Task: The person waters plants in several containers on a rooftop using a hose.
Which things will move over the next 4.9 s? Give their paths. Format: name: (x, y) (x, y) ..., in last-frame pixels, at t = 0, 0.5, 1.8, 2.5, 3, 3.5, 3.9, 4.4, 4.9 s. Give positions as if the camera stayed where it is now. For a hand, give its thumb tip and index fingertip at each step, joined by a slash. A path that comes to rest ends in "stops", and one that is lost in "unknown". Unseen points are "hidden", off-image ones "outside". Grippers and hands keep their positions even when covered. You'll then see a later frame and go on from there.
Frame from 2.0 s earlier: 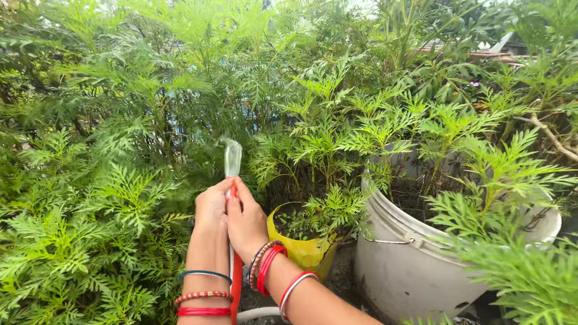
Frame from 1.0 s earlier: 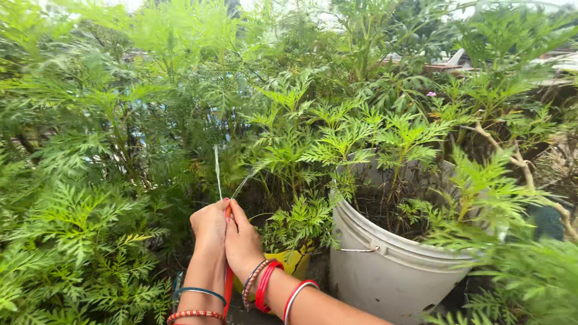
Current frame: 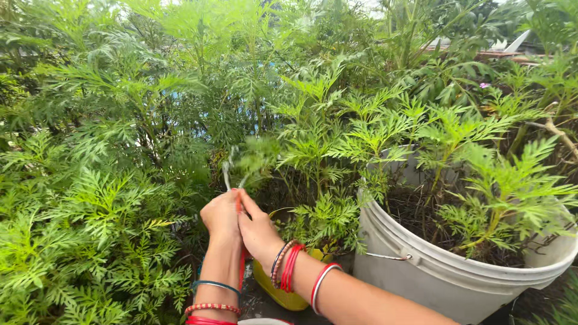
orange and white garden hose: (242, 264) (217, 281) (205, 307) (229, 273) (229, 274) (214, 199) (208, 206) (242, 272) (294, 231)
left hand: (235, 191)/(238, 194) (227, 208)/(229, 212) (202, 232)/(202, 235) (237, 200)/(240, 205) (201, 201)/(206, 202) (212, 195)/(218, 202) (210, 203)/(215, 208) (232, 211)/(237, 216) (294, 202)/(295, 216)
right hand: (239, 211)/(241, 192) (223, 228)/(230, 213) (200, 262)/(203, 235) (234, 232)/(242, 206) (213, 222)/(208, 199) (213, 218)/(214, 199) (208, 222)/(209, 206) (229, 238)/(228, 215) (286, 233)/(294, 210)

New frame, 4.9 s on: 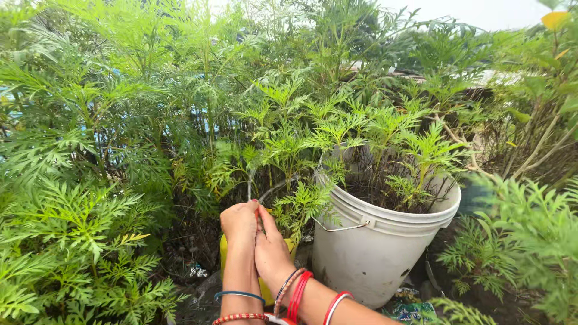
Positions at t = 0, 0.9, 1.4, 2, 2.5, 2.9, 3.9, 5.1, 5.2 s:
orange and white garden hose: (258, 226) (315, 230) (303, 250) (323, 185) (298, 256) (293, 235) (290, 196) (304, 183) (324, 187)
left hand: (254, 200)/(257, 212) (298, 157)/(300, 164) (268, 169)/(270, 171) (318, 172)/(316, 179) (267, 175)/(268, 178) (305, 174)/(303, 181) (291, 180)/(291, 188) (302, 164)/(302, 169) (326, 174)/(323, 182)
right hand: (254, 228)/(257, 206) (321, 177)/(318, 160) (305, 190)/(294, 173) (334, 189)/(335, 178) (299, 193)/(290, 175) (309, 193)/(316, 175) (295, 202)/(299, 186) (310, 185)/(312, 168) (322, 191)/(329, 180)

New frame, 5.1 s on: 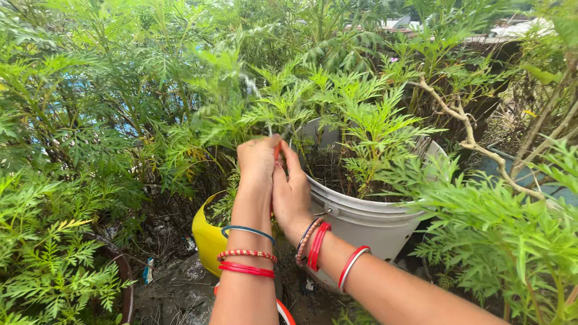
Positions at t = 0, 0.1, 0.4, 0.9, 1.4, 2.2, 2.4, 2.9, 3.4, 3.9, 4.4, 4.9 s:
orange and white garden hose: (275, 158) (299, 163) (298, 158) (295, 171) (220, 263) (300, 204) (297, 221) (316, 150) (283, 209) (301, 144) (276, 216) (283, 156)
left hand: (277, 137)/(277, 143) (304, 147)/(301, 157) (301, 142)/(301, 152) (299, 159)/(297, 168) (314, 168)/(310, 174) (291, 126)/(294, 133) (264, 136)/(267, 141) (322, 133)/(321, 140) (259, 125)/(264, 128) (296, 128)/(297, 141) (238, 125)/(245, 133) (278, 133)/(280, 143)
right hand: (276, 160)/(282, 142) (292, 167)/(303, 155) (299, 163)/(306, 151) (293, 173)/(302, 166) (300, 176)/(312, 172) (307, 152)/(301, 133) (287, 153)/(279, 136) (318, 152)/(324, 136) (277, 148)/(271, 125) (302, 151)/(310, 128) (263, 152)/(253, 130) (286, 157)/(284, 134)

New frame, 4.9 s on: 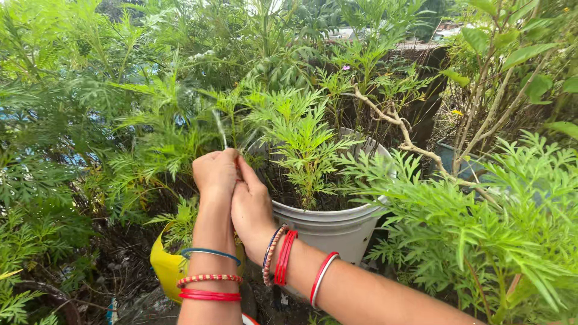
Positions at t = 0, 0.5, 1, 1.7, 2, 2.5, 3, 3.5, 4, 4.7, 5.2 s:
orange and white garden hose: (238, 176) (216, 240) (223, 221) (208, 233) (215, 224) (199, 244) (229, 238) (255, 221) (264, 229) (264, 249) (278, 226)
left hand: (232, 152)/(236, 162) (159, 148)/(168, 155) (225, 144)/(226, 154) (197, 144)/(199, 149) (217, 142)/(217, 148) (179, 155)/(184, 160) (215, 155)/(218, 158) (238, 141)/(241, 142) (245, 145)/(248, 153) (163, 161)/(172, 159) (175, 162)/(179, 163)
right hand: (237, 179)/(235, 155) (187, 179)/(174, 154) (225, 183)/(226, 149) (202, 178)/(206, 153) (220, 174)/(229, 154) (199, 184)/(208, 177) (226, 172)/(243, 164) (243, 156)/(239, 171) (248, 152)/(245, 166) (250, 159)/(250, 174) (291, 130)/(286, 141)

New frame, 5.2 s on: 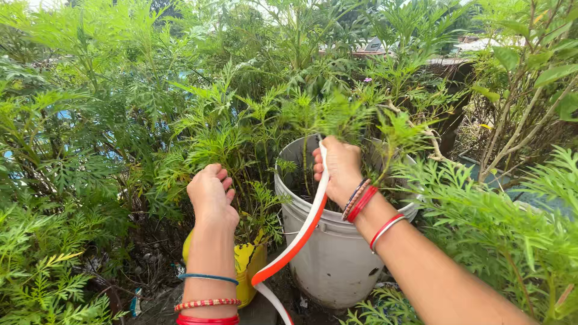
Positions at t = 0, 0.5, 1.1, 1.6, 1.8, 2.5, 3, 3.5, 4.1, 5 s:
orange and white garden hose: (307, 230) (291, 255) (287, 244) (291, 236) (289, 237) (290, 234) (301, 234) (299, 240) (306, 249) (307, 247)
left hand: (216, 164)/(219, 165) (215, 162)/(215, 169) (233, 161)/(208, 162) (239, 158)/(214, 157) (242, 159)/(215, 156) (252, 152)/(216, 151) (253, 152)/(216, 153) (252, 151)/(217, 152) (247, 152)/(214, 153) (247, 154)/(215, 155)
right hand: (324, 140)/(319, 150) (270, 166)/(270, 181) (293, 158)/(289, 172) (306, 153)/(302, 164) (317, 151)/(310, 160) (306, 151)/(300, 164) (309, 149)/(307, 161) (297, 153)/(295, 166) (279, 167)/(282, 179) (280, 167)/(283, 180)

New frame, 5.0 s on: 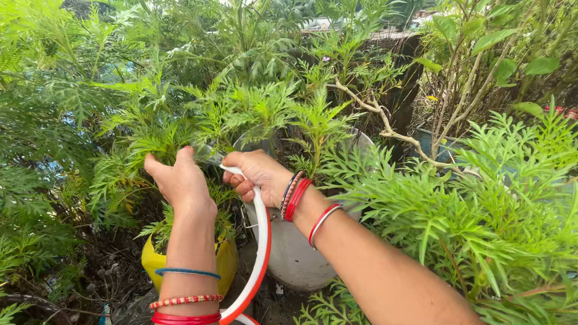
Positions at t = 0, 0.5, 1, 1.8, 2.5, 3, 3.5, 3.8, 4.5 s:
orange and white garden hose: (264, 239) (266, 208) (256, 226) (250, 240) (257, 234) (249, 222) (250, 239) (247, 234) (272, 241)
left hand: (187, 149)/(151, 154) (182, 147)/(141, 153) (183, 148)/(138, 155) (197, 147)/(157, 152) (194, 149)/(156, 153) (192, 149)/(153, 154) (193, 149)/(156, 155) (193, 149)/(155, 154) (178, 154)/(147, 158)
right hand: (227, 159)/(231, 172) (301, 118)/(294, 127) (243, 138)/(243, 150) (219, 157)/(221, 172) (237, 148)/(239, 163) (261, 135)/(258, 147) (217, 157)/(223, 172) (228, 150)/(232, 164) (212, 168)/(224, 182)

